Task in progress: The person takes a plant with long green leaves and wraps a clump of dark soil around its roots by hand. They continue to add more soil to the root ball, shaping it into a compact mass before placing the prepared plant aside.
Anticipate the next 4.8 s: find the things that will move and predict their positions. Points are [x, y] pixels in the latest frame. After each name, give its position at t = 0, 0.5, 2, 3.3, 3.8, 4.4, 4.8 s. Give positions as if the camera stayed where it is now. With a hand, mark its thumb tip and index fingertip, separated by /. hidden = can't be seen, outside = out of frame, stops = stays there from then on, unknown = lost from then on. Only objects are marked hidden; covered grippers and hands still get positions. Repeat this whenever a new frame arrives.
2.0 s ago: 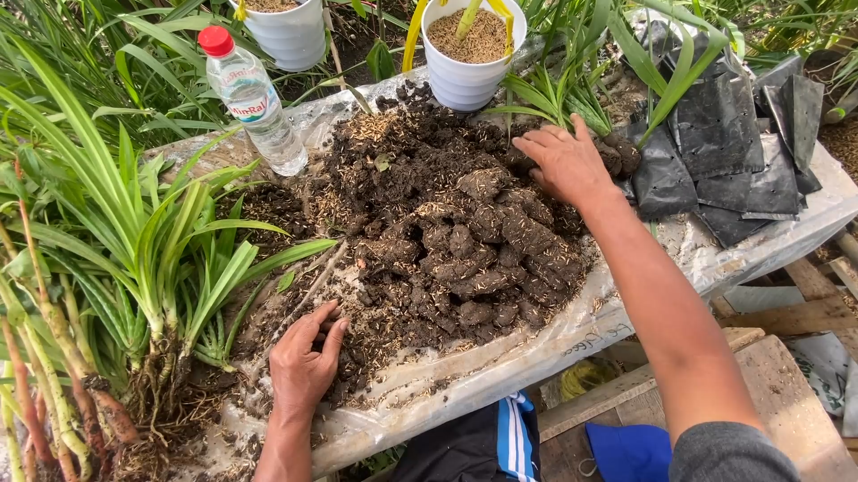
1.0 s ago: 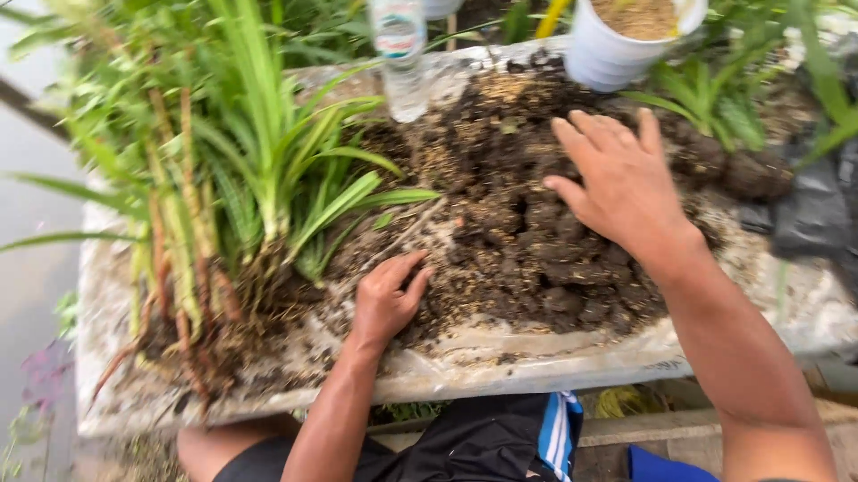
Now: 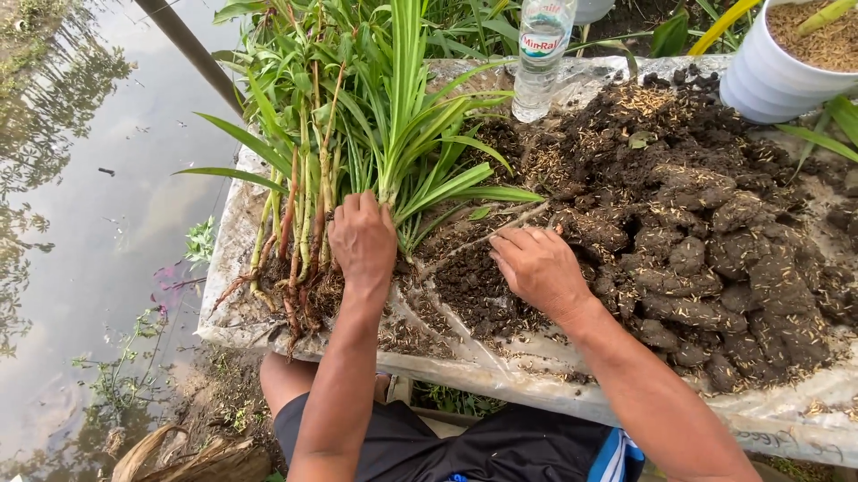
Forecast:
plant with long green leaves: [395, 141] [367, 133] [424, 162] [477, 167] [480, 166] [480, 166] [489, 172]
left hand: [381, 204]/[374, 202] [367, 196]/[369, 193] [443, 229]/[443, 204] [494, 246]/[483, 225] [489, 246]/[489, 229] [491, 246]/[489, 227] [497, 248]/[487, 227]
right hand: [493, 256]/[495, 245] [491, 253]/[492, 240] [538, 224]/[541, 213] [495, 228]/[493, 212] [484, 240]/[487, 215] stops

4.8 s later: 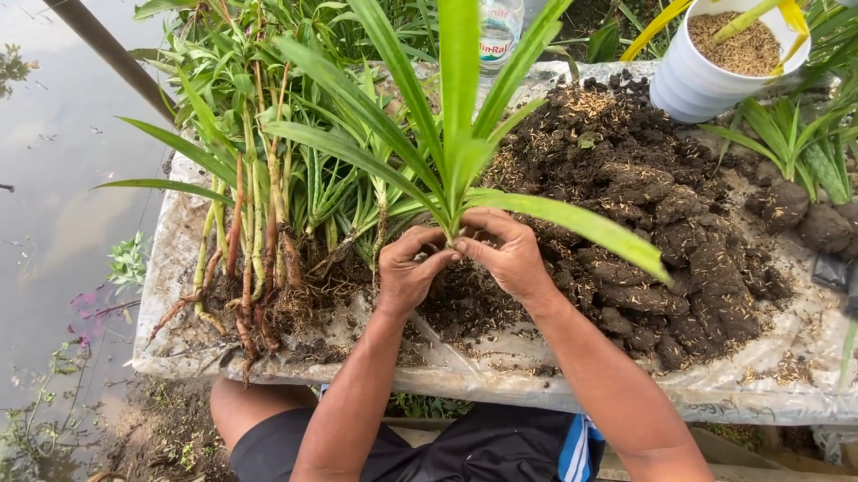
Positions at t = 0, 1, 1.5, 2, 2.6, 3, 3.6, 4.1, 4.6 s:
plant with long green leaves: [453, 174] [477, 169] [471, 168] [413, 158] [417, 160] [415, 159] [416, 158] [394, 163] [391, 161]
clump of dark soil: hidden hidden hidden [718, 256] [716, 262] [708, 246] [468, 257] [464, 238] [462, 254]
left hand: [464, 250]/[453, 230] [452, 247]/[454, 234] [461, 250]/[465, 237] [420, 233]/[431, 221] [413, 231]/[429, 219] [427, 233]/[439, 223] [419, 236]/[433, 216] [418, 222]/[432, 218] [423, 226]/[435, 227]
right hand: [454, 242]/[455, 218] [458, 237]/[456, 219] [456, 241]/[450, 223] [539, 266]/[540, 242] [697, 270]/[734, 239] [709, 260]/[719, 222] [482, 271]/[471, 249] [461, 261]/[461, 223] [462, 268]/[461, 240]

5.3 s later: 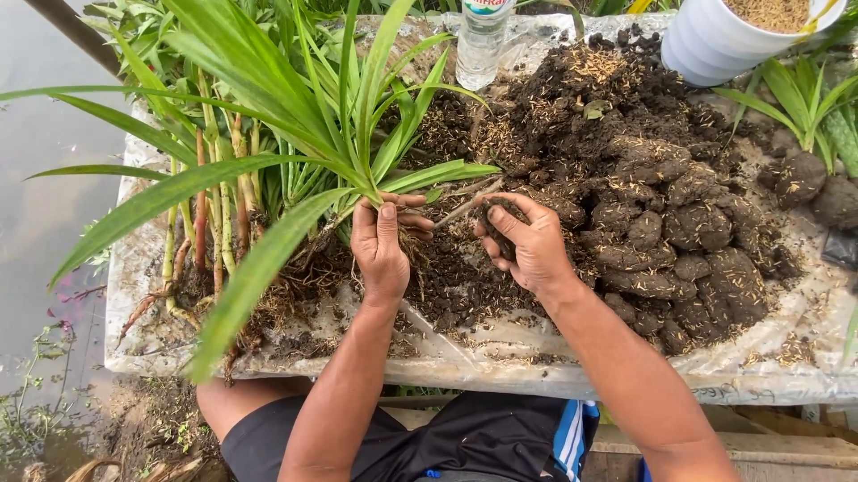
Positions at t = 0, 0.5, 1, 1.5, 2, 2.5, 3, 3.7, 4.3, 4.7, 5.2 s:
plant with long green leaves: [346, 141] [346, 138] [342, 143] [381, 139] [376, 140] [385, 142] [366, 144] [351, 126] [342, 137] [417, 118] [409, 133]
clump of dark soil: [503, 225] [489, 220] [485, 220] [456, 237] [440, 237] [444, 243] [441, 252] [438, 232] [435, 225] [458, 215] [456, 219]
left hand: [383, 204]/[392, 199] [381, 205]/[391, 199] [383, 206]/[394, 198] [425, 212]/[440, 210] [415, 211]/[433, 202] [434, 214]/[423, 212] [400, 207]/[415, 218] [420, 205]/[418, 194] [428, 205]/[421, 206] [441, 216]/[440, 181] [450, 221]/[438, 191]
right hand: [494, 207]/[485, 197] [482, 220]/[481, 188] [478, 216]/[470, 190] [469, 230]/[451, 199] [450, 251]/[439, 201] [440, 256]/[450, 208] [428, 266]/[430, 249] [436, 249]/[435, 207] [431, 245]/[437, 195] [451, 232]/[454, 190] [449, 231]/[450, 193]

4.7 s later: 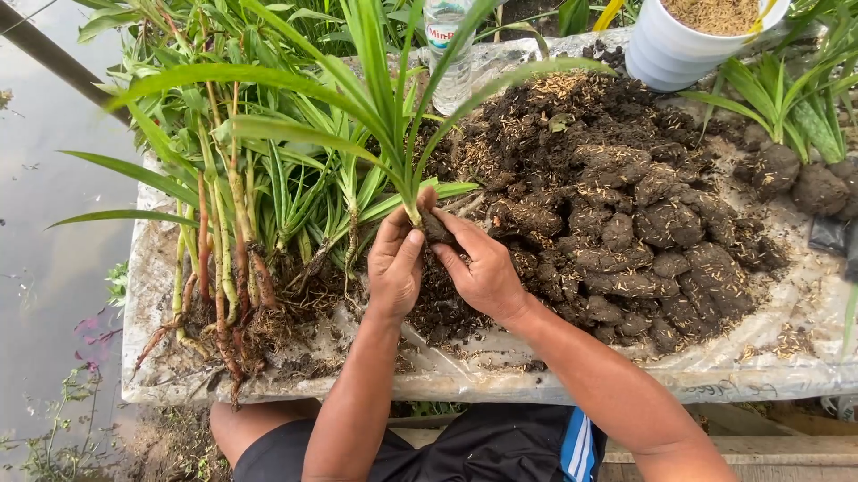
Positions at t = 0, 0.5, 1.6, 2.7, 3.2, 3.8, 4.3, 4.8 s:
plant with long green leaves: [391, 145] [385, 158] [300, 170] [339, 166] [352, 169] [342, 171] [359, 178] [365, 182]
clump of dark soil: [434, 230] [433, 233] [419, 249] [393, 249] hidden hidden [404, 250] [403, 252]
clump of dark soil: hidden hidden [716, 272] [768, 266] [606, 292] [459, 234] [444, 241] [440, 247]
left hand: [422, 233]/[418, 200] [432, 237]/[418, 209] [389, 233]/[400, 230] [400, 230]/[408, 233] [407, 231]/[416, 233] [398, 227]/[410, 230] [441, 238]/[416, 229] [434, 239]/[417, 228]
right hand: [432, 246]/[432, 207] [428, 246]/[426, 210] [420, 266]/[422, 232] [794, 268]/[766, 246] [593, 295]/[588, 266] [463, 236]/[458, 215] [444, 252]/[443, 223] [442, 271]/[441, 241]

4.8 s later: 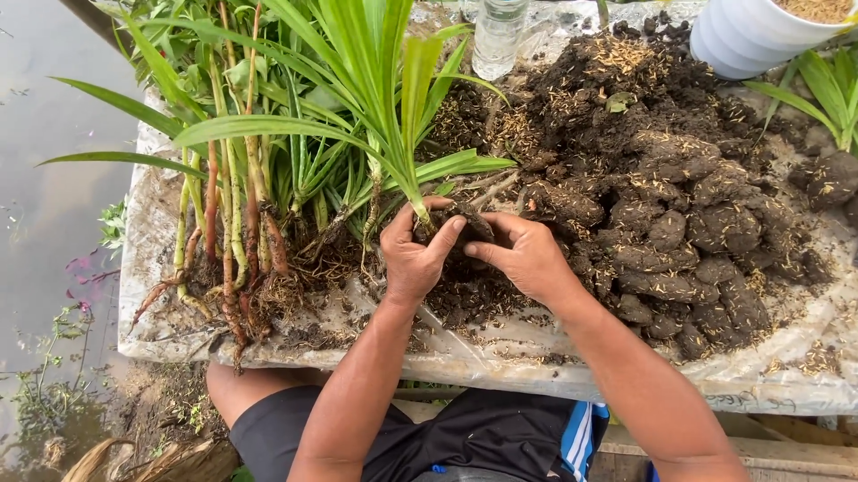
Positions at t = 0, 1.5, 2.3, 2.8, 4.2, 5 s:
plant with long green leaves: [391, 150] [403, 152] [410, 148] [391, 148] [379, 141] [385, 143]
left hand: [461, 219]/[444, 206] [459, 223]/[452, 210] [474, 231]/[456, 201] [462, 225]/[444, 204] [406, 210]/[443, 203] [423, 212]/[445, 191]
right hand: [466, 255]/[467, 222] [459, 259]/[457, 228] [477, 231]/[476, 209] [467, 255]/[478, 193] [470, 225]/[474, 198] [459, 228]/[463, 198]

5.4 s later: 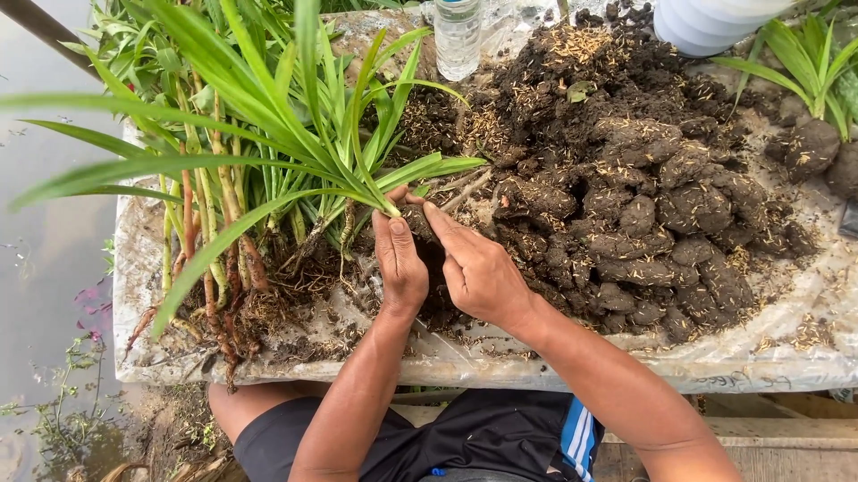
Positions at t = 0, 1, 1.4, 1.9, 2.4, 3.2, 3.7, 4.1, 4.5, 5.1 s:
plant with long green leaves: [338, 158] [337, 161] [331, 160] [318, 154] [329, 154] [350, 152] [365, 147] [376, 148] [363, 157] [407, 164]
clump of dark soil: [421, 228] [423, 234] [416, 234] [400, 237] [403, 241] [406, 249] [419, 244] [420, 243] [422, 241] hidden
left hand: [392, 220]/[405, 189] [431, 234]/[421, 208] [421, 228]/[414, 207] [393, 217]/[396, 202] [404, 222]/[407, 212] [371, 226]/[414, 228] [389, 220]/[417, 190] [398, 223]/[398, 183] [408, 227]/[419, 196] [429, 238]/[450, 217]
right hand: [448, 247]/[421, 203] [422, 267]/[437, 194] [421, 269]/[438, 209] [411, 281]/[417, 220] [428, 275]/[426, 241] [420, 271]/[421, 258] [419, 257]/[412, 213] [412, 264]/[406, 229] [424, 259]/[430, 203] [431, 251]/[429, 217]

